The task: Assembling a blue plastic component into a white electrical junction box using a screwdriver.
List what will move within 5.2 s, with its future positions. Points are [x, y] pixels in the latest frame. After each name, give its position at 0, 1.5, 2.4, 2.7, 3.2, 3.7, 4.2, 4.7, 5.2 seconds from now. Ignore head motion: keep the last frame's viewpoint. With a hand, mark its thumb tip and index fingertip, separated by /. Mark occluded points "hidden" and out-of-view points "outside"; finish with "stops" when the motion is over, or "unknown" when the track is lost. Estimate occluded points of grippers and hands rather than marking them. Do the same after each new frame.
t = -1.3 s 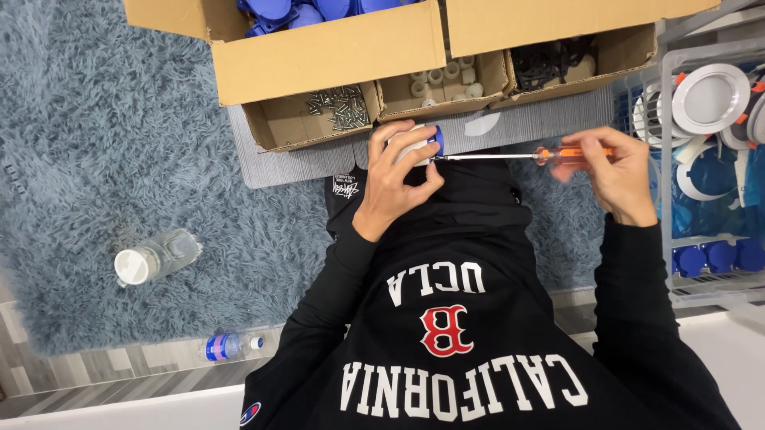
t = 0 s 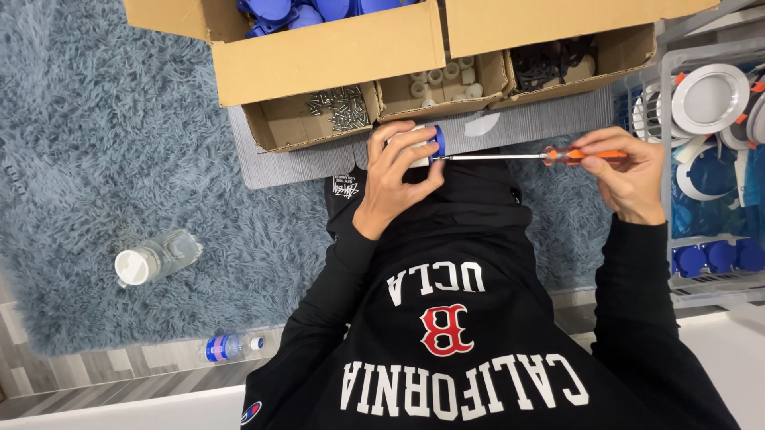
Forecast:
orange-handled screwdriver: [544, 155] [552, 159] [566, 149] [559, 146] [560, 147] [554, 154] [550, 156] [548, 161] [544, 159]
left hand: [438, 155]/[436, 149] [440, 159]/[441, 162] [363, 136]/[358, 136] [387, 149]/[370, 155] [438, 160]/[420, 129] [436, 159]/[430, 155] [446, 166]/[442, 152] stops
right hand: [581, 159]/[586, 152] [591, 164]/[597, 156] [607, 166]/[618, 148] [600, 168]/[614, 147] [626, 141]/[621, 136] [618, 143]/[612, 140] [608, 145]/[606, 142] [597, 150]/[591, 153] [581, 171]/[592, 157]

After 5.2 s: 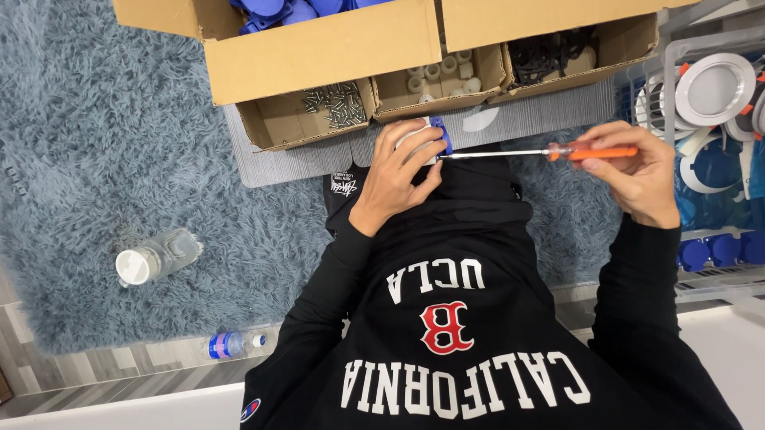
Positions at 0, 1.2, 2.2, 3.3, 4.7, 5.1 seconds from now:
orange-handled screwdriver: [545, 152] [542, 152] [543, 151] [543, 152] [562, 154] [521, 179]
white junction box: [418, 140] [420, 140] [420, 140] [419, 139] [429, 124] [420, 137]
left hand: [440, 157]/[444, 144] [435, 158]/[443, 146] [435, 156]/[444, 146] [435, 156]/[442, 147] [451, 149]/[450, 144] [403, 150]/[403, 149]
right hand: [584, 164]/[595, 149] [582, 156]/[593, 140] [581, 142]/[583, 132] [573, 159]/[587, 131] [580, 159]/[584, 149] [542, 182]/[536, 172]

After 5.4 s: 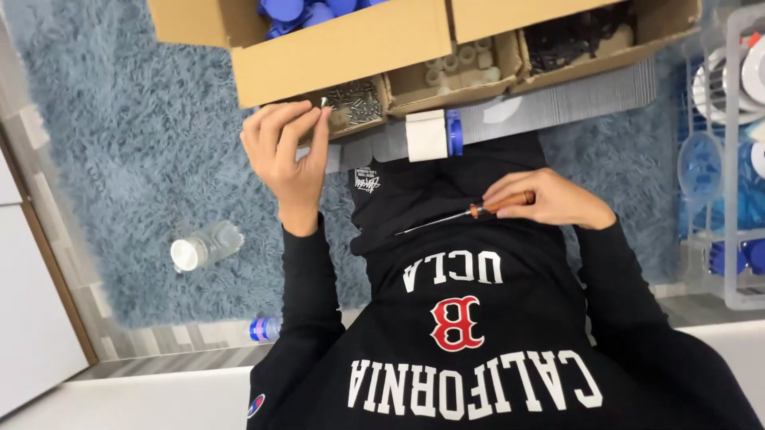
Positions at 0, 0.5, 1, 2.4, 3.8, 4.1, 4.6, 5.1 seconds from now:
orange-handled screwdriver: [469, 213] [470, 207] [462, 210] [454, 212] [454, 212] [451, 205] [468, 193] [448, 177]
blue flip-lid socket: [454, 133] [455, 126] [448, 136] [454, 191] [372, 163] [368, 157] [352, 157] [352, 173]
left hand: [323, 103]/[321, 110] [461, 162]/[470, 130] [457, 160]/[457, 131] [470, 226]/[456, 189] [351, 182]/[362, 142] [322, 155]/[359, 131] [302, 149]/[346, 138] [317, 165]/[356, 153]
right hand: [496, 217]/[484, 205] [477, 215]/[474, 204] [467, 213]/[463, 200] [474, 161]/[466, 154] [506, 169]/[507, 168] [470, 207]/[464, 193] [516, 198]/[499, 181] [511, 176]/[492, 167]

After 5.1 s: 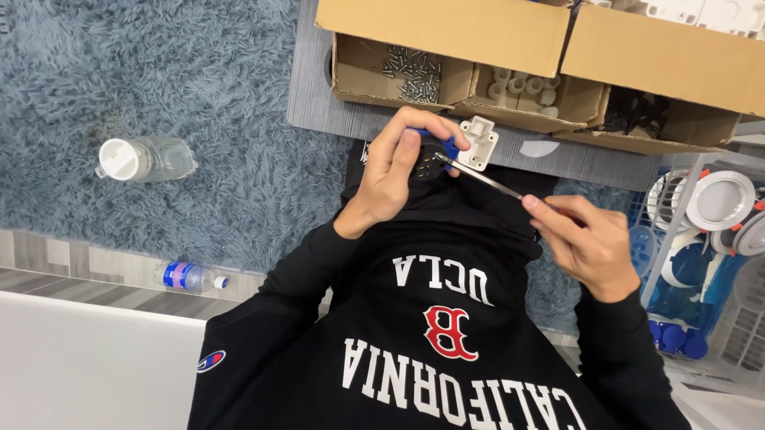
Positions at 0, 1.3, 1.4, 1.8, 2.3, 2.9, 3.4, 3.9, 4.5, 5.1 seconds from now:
orange-handled screwdriver: [516, 196] [503, 190] [503, 190] [507, 188] [510, 186] [505, 185] [502, 186] [513, 187] [482, 201] [482, 245]
blue flip-lid socket: [432, 156] [429, 136] [429, 136] [430, 141] [434, 141] [417, 131] [427, 136] [438, 138] [402, 122] [418, 135]
left hand: [415, 134]/[446, 138] [413, 106]/[443, 118] [413, 105]/[443, 119] [415, 109]/[445, 126] [414, 104]/[446, 122] [394, 97]/[428, 109] [403, 99]/[437, 115] [423, 99]/[445, 121] [392, 95]/[417, 102] [445, 164]/[422, 106]
right hand: [536, 214]/[530, 200] [522, 206]/[515, 190] [522, 206]/[514, 191] [528, 204]/[518, 189] [542, 197]/[522, 189] [522, 200]/[515, 189] [516, 205]/[509, 196] [541, 204]/[517, 193] [491, 220]/[490, 196] [541, 353]/[527, 354]

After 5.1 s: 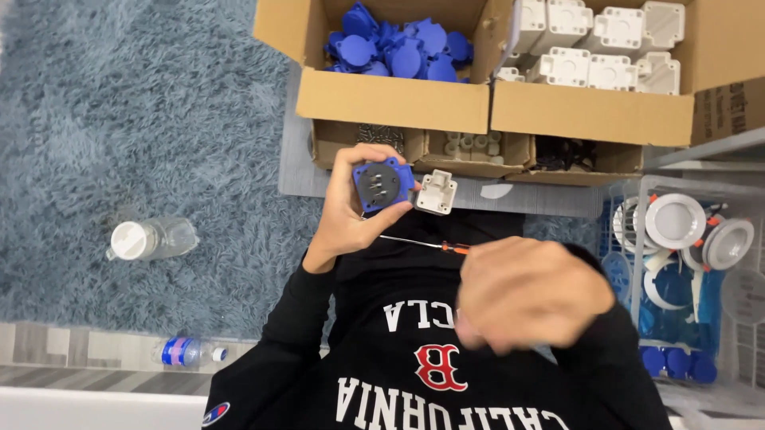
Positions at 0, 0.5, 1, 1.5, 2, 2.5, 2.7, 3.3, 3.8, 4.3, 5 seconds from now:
blue flip-lid socket: [382, 185] [390, 203] [384, 199] [382, 185] [403, 189] [427, 204] [424, 211] [421, 216] [422, 215] [426, 221] [430, 220]
left hand: [408, 205]/[382, 163] [409, 231]/[386, 182] [391, 218]/[386, 177] [357, 189]/[389, 154] [375, 178]/[416, 156] [400, 185]/[432, 177] [402, 188]/[438, 193] [405, 189]/[435, 210] [414, 201]/[444, 194] [414, 204]/[444, 211] [423, 218]/[440, 190]
right hand: [488, 336]/[485, 346] [526, 300]/[492, 312] [477, 356]/[452, 350] [472, 334]/[448, 325] [392, 232]/[398, 177] [427, 223]/[417, 189] [457, 200]/[432, 186] [459, 203]/[440, 193] [403, 233]/[420, 196] [456, 237]/[452, 204] [412, 243]/[427, 192]

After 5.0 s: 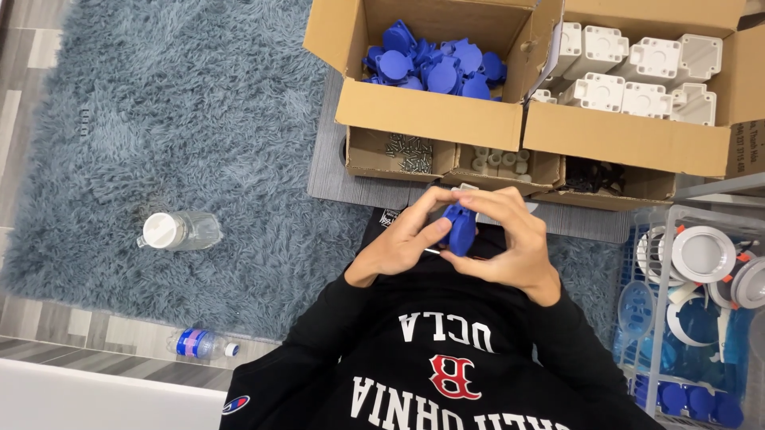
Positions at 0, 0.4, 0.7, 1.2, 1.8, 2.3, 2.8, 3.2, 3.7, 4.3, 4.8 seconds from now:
orange-handled screwdriver: [435, 251] [435, 251] [435, 251] [435, 251] [435, 251] [435, 251] [459, 252] [458, 247] [483, 239] stops
blue flip-lid socket: [459, 228] [455, 214] [459, 207] [457, 204] [468, 205] [450, 200] [399, 128] [421, 43] hidden hidden hidden
white junction box: [466, 190] [466, 190] [466, 190] [466, 190] [466, 190] [466, 190] [466, 190] [466, 190] [468, 200] [492, 226] [495, 217]
left hand: [452, 225]/[469, 200] [470, 243]/[461, 181] [474, 243]/[461, 176] [465, 226]/[459, 185] [465, 243]/[458, 174] [455, 226]/[437, 182] [415, 151]/[387, 105] [429, 52]/[414, 15] [473, 231]/[458, 181] [485, 254]/[478, 204] [463, 219]/[482, 195]
right hand: [439, 249]/[459, 200] [469, 233]/[471, 184] [478, 214]/[477, 184] [470, 224]/[478, 183] [481, 220]/[489, 188] [477, 224]/[484, 192] [461, 249]/[455, 237] [457, 259]/[455, 250] [496, 225]/[495, 217] [485, 246]/[501, 206] [483, 241]/[521, 196]

